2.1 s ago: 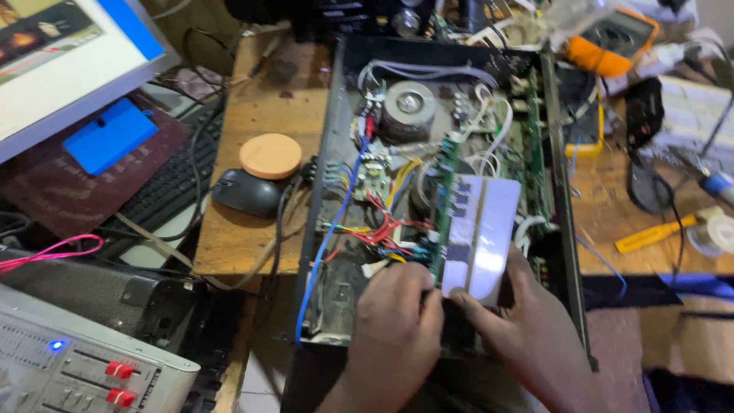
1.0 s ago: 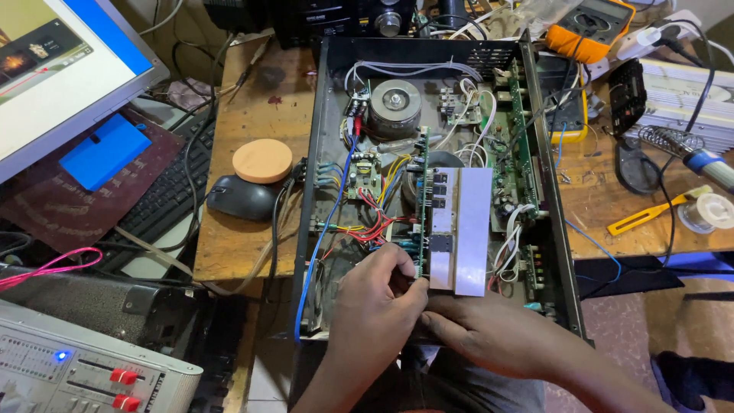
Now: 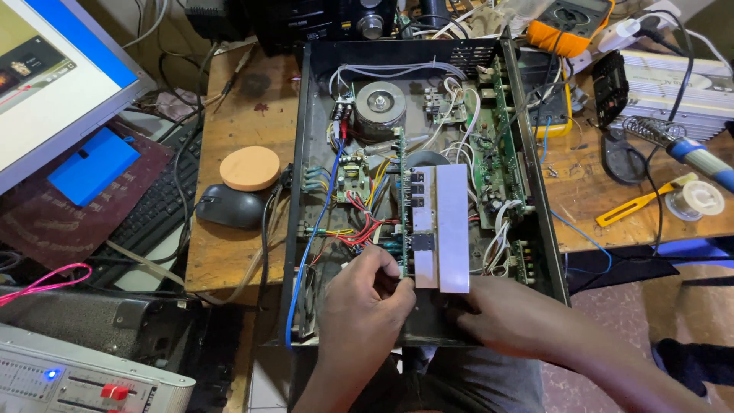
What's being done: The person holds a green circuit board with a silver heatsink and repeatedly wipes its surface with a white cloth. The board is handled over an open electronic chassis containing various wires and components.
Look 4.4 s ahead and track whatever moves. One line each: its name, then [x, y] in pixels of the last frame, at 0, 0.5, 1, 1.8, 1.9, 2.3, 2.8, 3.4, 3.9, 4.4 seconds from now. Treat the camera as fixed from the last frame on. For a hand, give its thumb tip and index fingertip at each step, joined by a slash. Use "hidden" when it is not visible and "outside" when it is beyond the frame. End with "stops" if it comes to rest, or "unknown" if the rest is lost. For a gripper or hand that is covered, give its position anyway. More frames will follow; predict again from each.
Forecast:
green circuit board with silver heatsink: [435, 225] [423, 221] [402, 213] [416, 213] [417, 215] [426, 213] stops
left hand: [402, 285]/[394, 284] [393, 283]/[387, 283] [380, 276]/[377, 276] [406, 281]/[393, 270] [413, 283]/[395, 273] [418, 285]/[403, 278] [395, 285]/[404, 268] [403, 278]/[405, 267] [420, 277]/[407, 257] [415, 282]/[398, 260]
right hand: [464, 320]/[443, 302] [458, 308]/[454, 301] [459, 314]/[463, 291] [440, 276]/[433, 273] [444, 277]/[440, 270] [435, 285]/[423, 273] [427, 280]/[422, 269] [464, 271]/[462, 267] [432, 288]/[434, 271] [425, 292]/[434, 277]

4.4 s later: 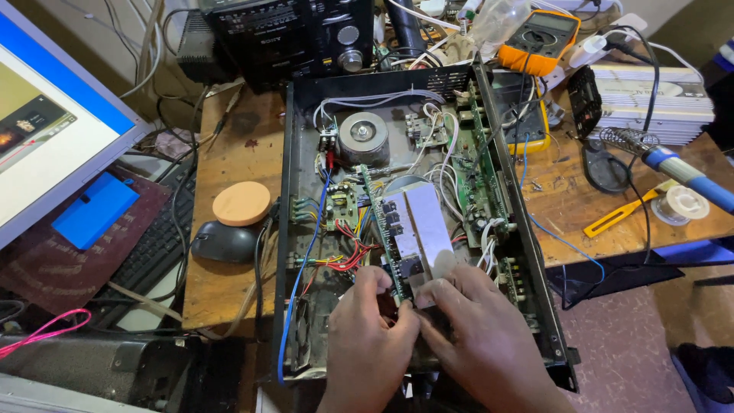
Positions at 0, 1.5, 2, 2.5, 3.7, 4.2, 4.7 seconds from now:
left hand: [404, 308]/[386, 288] [423, 314]/[420, 313] [400, 309]/[415, 287] [406, 307]/[399, 297] [409, 301]/[410, 310] [424, 305]/[407, 313] [409, 308]/[405, 300]
right hand: [415, 319]/[422, 304] [430, 314]/[443, 283] [427, 312]/[440, 295] [428, 314]/[445, 293] [435, 308]/[449, 288] [436, 305]/[451, 285] [445, 301]/[452, 283]

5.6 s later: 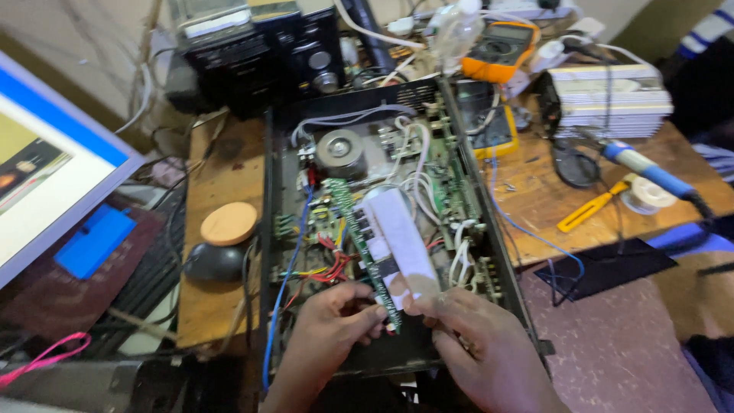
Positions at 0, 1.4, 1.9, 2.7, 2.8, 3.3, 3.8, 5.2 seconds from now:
left hand: [384, 310]/[381, 300] [379, 310]/[382, 309] [366, 313]/[382, 307] [377, 309]/[380, 306] [385, 304]/[382, 302] [391, 307]/[363, 296] [394, 314]/[395, 308] [405, 305]/[395, 312]
right hand: [441, 335]/[404, 310] [428, 330]/[396, 306] [420, 324]/[397, 284] [454, 299]/[427, 285] [431, 290]/[428, 251] [412, 295]/[421, 253] [417, 296]/[427, 249] [420, 299]/[428, 248]

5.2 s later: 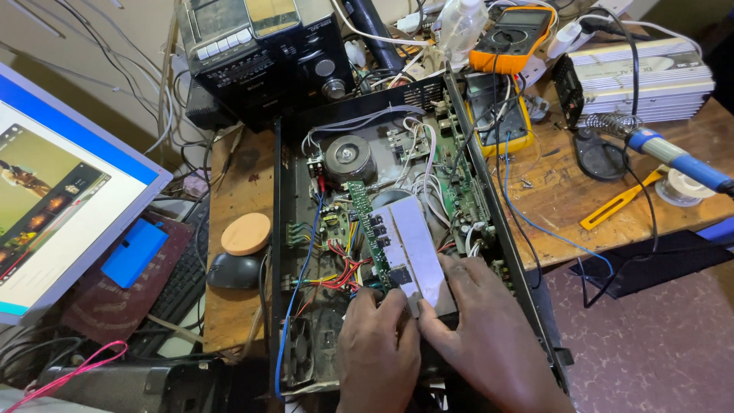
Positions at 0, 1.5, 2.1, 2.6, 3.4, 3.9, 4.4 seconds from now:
left hand: [411, 312]/[402, 319] [389, 313]/[384, 297] [393, 315]/[394, 306] [393, 313]/[399, 319] [395, 308]/[396, 319] [394, 309]/[388, 324] [397, 309]/[388, 321]
right hand: [425, 306]/[432, 254] [423, 306]/[430, 260] [430, 300]/[442, 280] [424, 299]/[438, 271] [429, 299]/[436, 265] [462, 305]/[436, 285] [424, 318]/[415, 308]

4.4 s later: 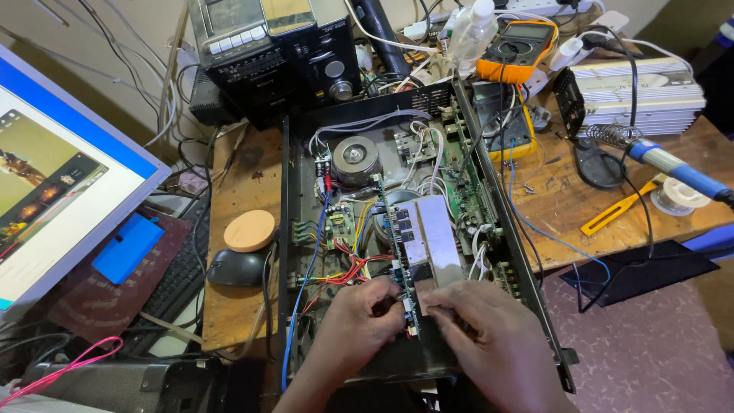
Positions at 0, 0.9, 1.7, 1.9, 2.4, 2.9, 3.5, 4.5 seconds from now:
left hand: [405, 308]/[397, 319] [399, 308]/[392, 318] [395, 307]/[394, 314] [395, 307]/[391, 316] [406, 322]/[399, 311] [410, 322]/[401, 317] [410, 320]/[402, 316] [415, 315]/[403, 314]
right hand: [435, 316]/[426, 305] [417, 307]/[413, 296] [421, 313]/[412, 302] [422, 312]/[416, 304] [416, 312]/[418, 302] [420, 312]/[419, 300] [421, 315]/[417, 298] [437, 309]/[457, 239]

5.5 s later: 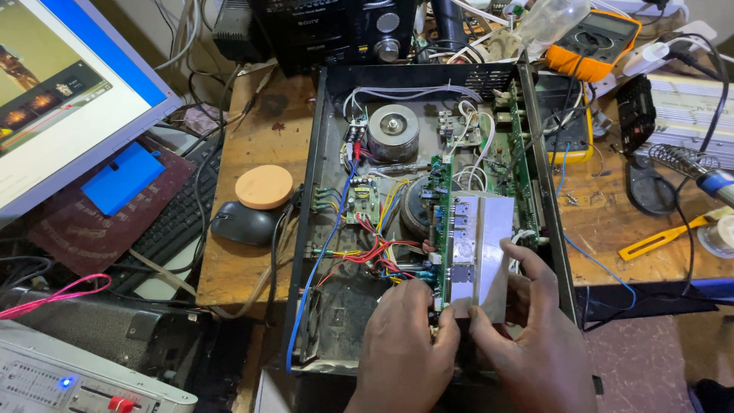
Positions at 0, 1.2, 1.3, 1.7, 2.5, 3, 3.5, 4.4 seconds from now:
green circuit board with silver heatsink: [471, 251] [473, 251] [474, 252] [468, 250] [447, 254] [448, 253] [447, 246] [452, 249]
left hand: [446, 311]/[429, 312] [444, 319]/[435, 298] [444, 319]/[436, 297] [439, 324]/[451, 300] [424, 324]/[432, 298] [424, 322]/[432, 296] [407, 314]/[413, 292] [441, 328]/[414, 320]
right hand: [474, 316]/[509, 246] [474, 315]/[510, 244] [475, 315]/[511, 245] [467, 318]/[500, 247] [484, 367]/[485, 365] [478, 362]/[481, 359] [451, 320]/[440, 306] [465, 309]/[451, 299]

